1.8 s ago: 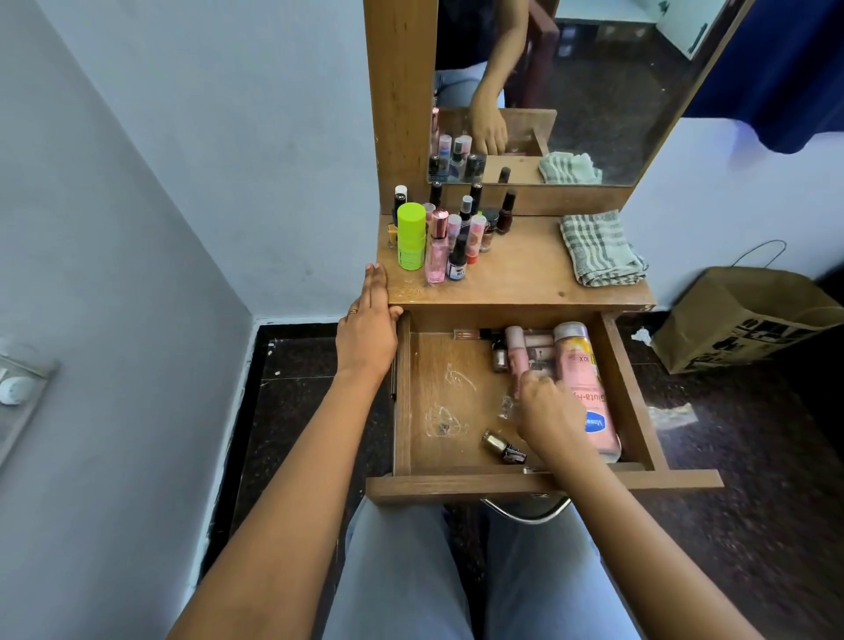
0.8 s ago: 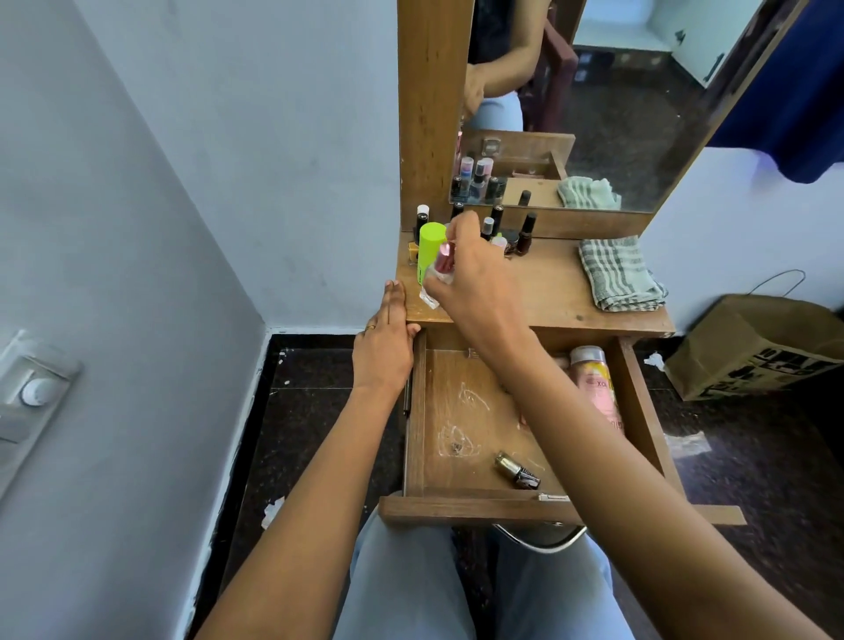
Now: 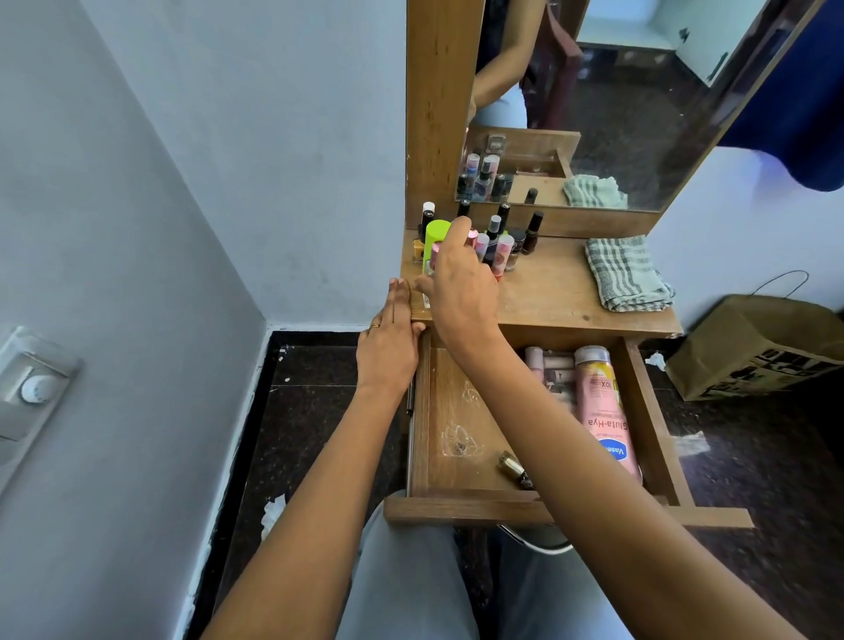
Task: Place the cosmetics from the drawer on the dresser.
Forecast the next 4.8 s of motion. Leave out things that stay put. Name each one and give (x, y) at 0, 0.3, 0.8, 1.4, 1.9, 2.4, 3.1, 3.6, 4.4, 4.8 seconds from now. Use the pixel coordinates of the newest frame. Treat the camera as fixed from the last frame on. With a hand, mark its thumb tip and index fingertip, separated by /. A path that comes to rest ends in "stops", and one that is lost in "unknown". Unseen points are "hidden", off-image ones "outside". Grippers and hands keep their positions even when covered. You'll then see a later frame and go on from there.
slim glass bottle with dark patterned cap: (514, 470) (514, 470) (511, 466) (541, 294) (511, 269) (508, 272) (508, 272) hidden hidden hidden
pink bottle with pale cap: (534, 363) (534, 363) (534, 363) (534, 363) (534, 363) (548, 387) (554, 372) (525, 271) (518, 266) (518, 266)
right hand: (428, 268)/(454, 231) (439, 306)/(474, 262) (527, 457)/(521, 436) (520, 303)/(534, 291) (503, 278)/(513, 260) (527, 383)/(544, 369) (527, 396)/(526, 385) (502, 300)/(512, 290) (526, 396)/(538, 389) (521, 368)/(540, 366)

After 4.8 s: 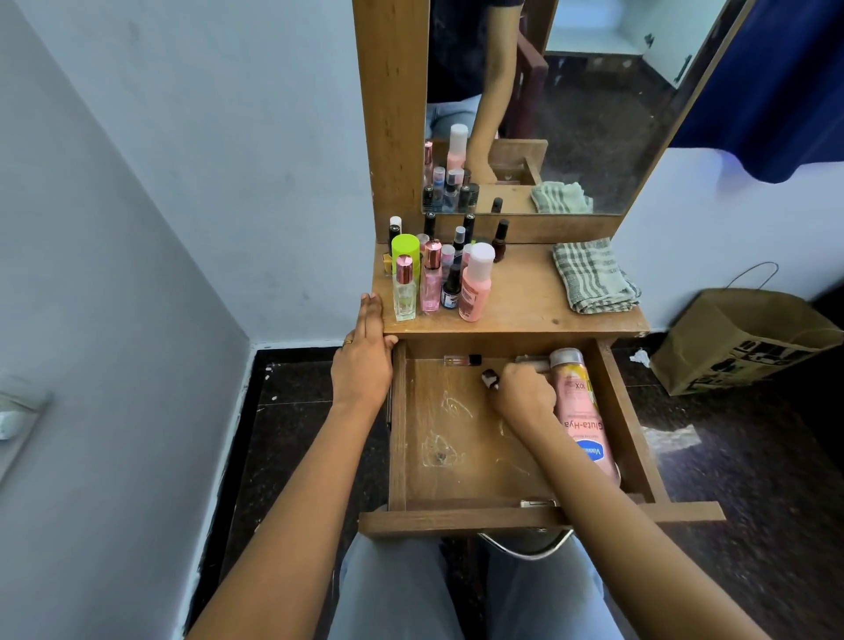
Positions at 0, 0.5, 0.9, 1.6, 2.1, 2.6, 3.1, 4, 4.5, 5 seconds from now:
short glass bottle with black cap: (491, 380) (459, 323) (442, 298) hidden hidden (451, 312) (436, 299) (446, 301) stops
right hand: (497, 374)/(516, 372) (439, 330)/(452, 312) (436, 297)/(448, 284) (440, 307)/(447, 284) (438, 312)/(444, 283) (459, 322)/(463, 317) (433, 317)/(441, 298) (439, 312)/(454, 311) (437, 309)/(452, 309) (439, 314)/(452, 317)

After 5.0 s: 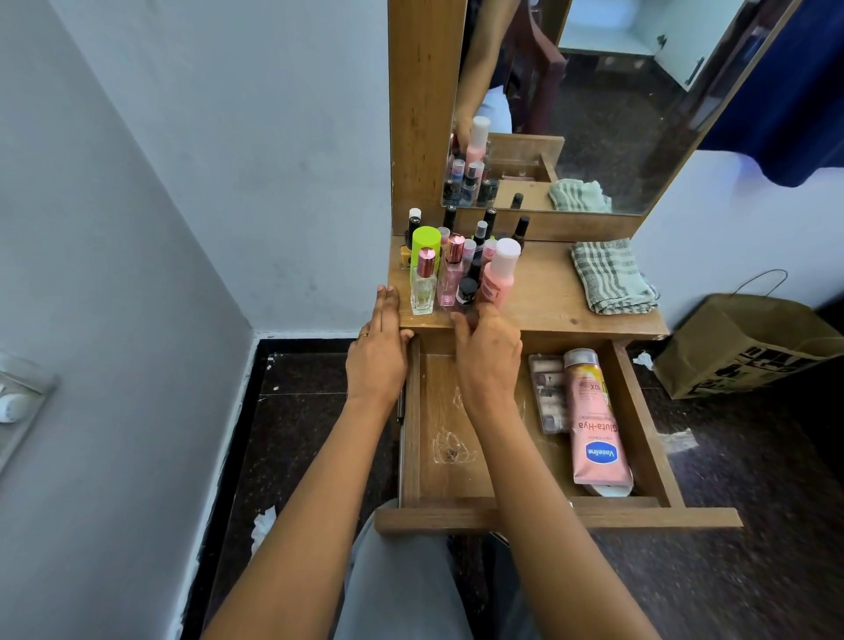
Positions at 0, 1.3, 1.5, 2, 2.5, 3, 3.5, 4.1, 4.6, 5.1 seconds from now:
short glass bottle with black cap: (466, 294) (465, 302) (465, 302) (465, 302) (469, 305) (510, 324) (521, 283) (513, 285) stops
small clear vial with black cap: hidden (475, 379) (524, 341) (523, 295) stops
right hand: (459, 309)/(471, 313) (478, 380)/(478, 378) (520, 331)/(526, 339) (514, 298)/(528, 292) (453, 306)/(476, 272) (503, 316)/(521, 306) (526, 277)/(522, 262) (520, 287)/(514, 261) (532, 300)/(539, 265) (566, 373)/(564, 356)

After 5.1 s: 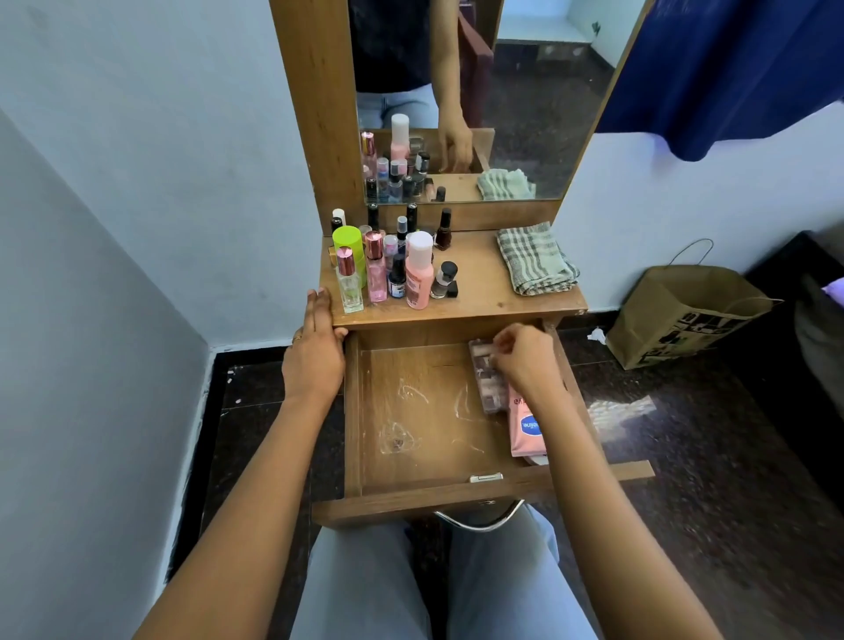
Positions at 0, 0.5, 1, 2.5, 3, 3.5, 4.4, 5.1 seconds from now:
pink Vaseline lotion tube: (525, 420) (525, 420) (534, 379) (477, 268) stops
round white jar: (538, 459) (538, 459) (538, 459) (538, 459) (523, 445) (485, 416) (383, 312) (380, 304)
right hand: (498, 355)/(496, 339) (483, 382)/(489, 362) (510, 408)/(546, 368) (494, 280)/(504, 269) (509, 451)/(542, 414) (467, 440)/(491, 398) (376, 334)/(401, 295) (379, 327)/(397, 288)

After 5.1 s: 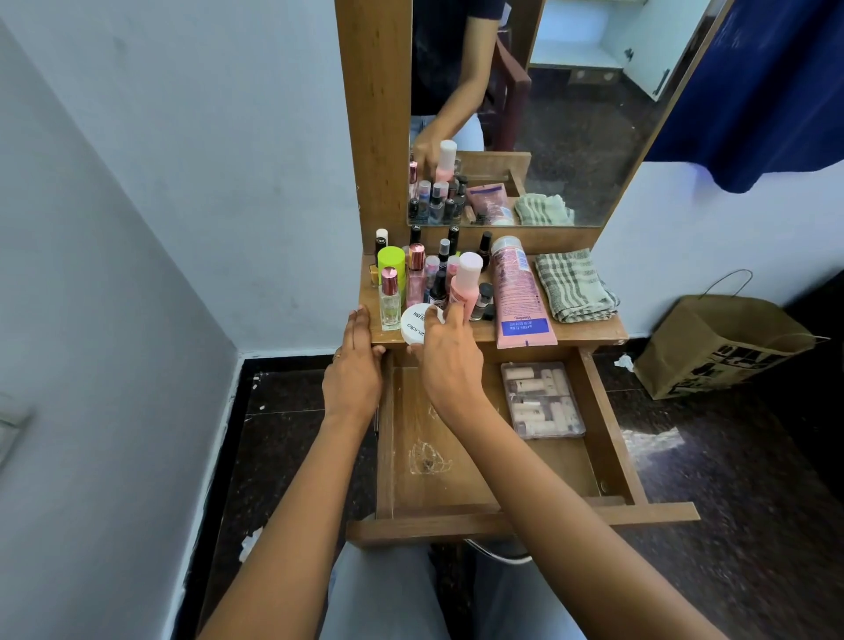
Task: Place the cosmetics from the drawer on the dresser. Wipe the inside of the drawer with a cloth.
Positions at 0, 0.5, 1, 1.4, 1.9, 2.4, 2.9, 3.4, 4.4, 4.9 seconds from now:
clear plastic box of press-on nails: (542, 400) (542, 400) (542, 400) (542, 400) (542, 400) (542, 400) (542, 400) (542, 399) (642, 371) (580, 308)
green and white striped cloth: (576, 286) (576, 286) (576, 286) (576, 286) (578, 284) (608, 304) (509, 397) (468, 411) (458, 419) (457, 417)
left hand: (377, 342)/(359, 309) (377, 341)/(360, 309) (376, 343)/(359, 308) (391, 368)/(360, 336) (501, 368)/(500, 359) (517, 363)/(532, 365) (498, 386)/(501, 384) (456, 396)/(462, 392) (449, 405)/(450, 398) (448, 402)/(451, 394)
right hand: (416, 346)/(436, 308) (423, 346)/(435, 305) (445, 391)/(450, 376) (544, 406)/(544, 402) (581, 296)/(618, 307) (612, 313)/(617, 315) (533, 432)/(532, 431) (548, 402)/(550, 406) (647, 388)/(677, 398) (588, 319)/(606, 329)

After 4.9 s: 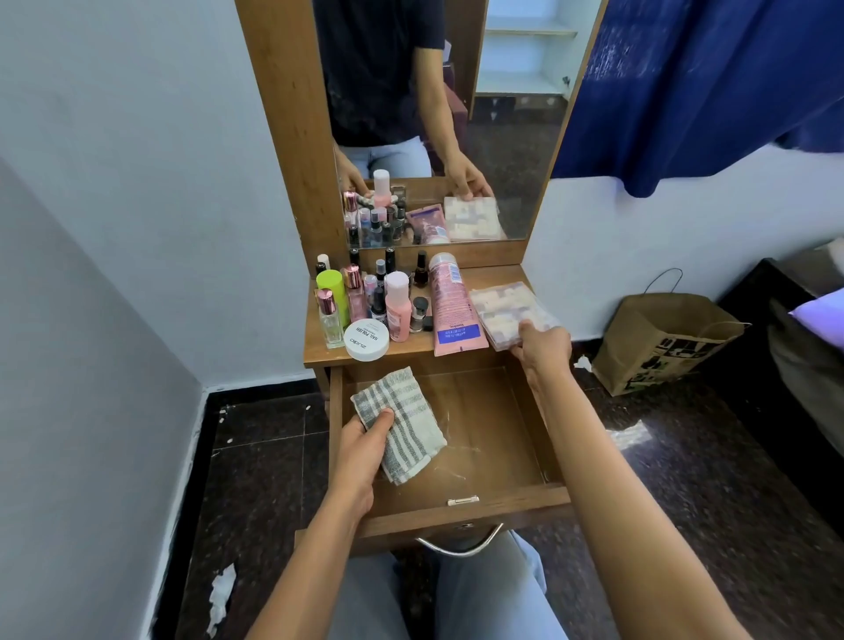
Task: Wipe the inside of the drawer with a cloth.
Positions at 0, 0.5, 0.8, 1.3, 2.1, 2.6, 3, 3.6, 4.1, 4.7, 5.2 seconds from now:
clear plastic box of press-on nails: (513, 314) (505, 306) stops
green and white striped cloth: (400, 424) (399, 421) (399, 421) (403, 423) (493, 386) (465, 393) (469, 397) (484, 393) (437, 409) (406, 412) (373, 424)
left hand: (391, 411)/(395, 403) (389, 409)/(394, 402) (388, 409)/(393, 402) (391, 411)/(397, 405) (369, 439)/(362, 429) (371, 459)/(356, 434) (370, 470)/(356, 444) (369, 472)/(355, 447) (356, 466)/(349, 443) (350, 469)/(350, 446) (344, 475)/(344, 443)
right hand: (519, 323)/(539, 331) (503, 326)/(537, 323) (499, 320)/(529, 316) (475, 364)/(479, 371) (495, 389)/(503, 378) (478, 411)/(484, 378) (477, 409)/(478, 371) (487, 407)/(505, 378) (449, 416)/(445, 385) (417, 419)/(408, 393) (383, 442)/(354, 407)

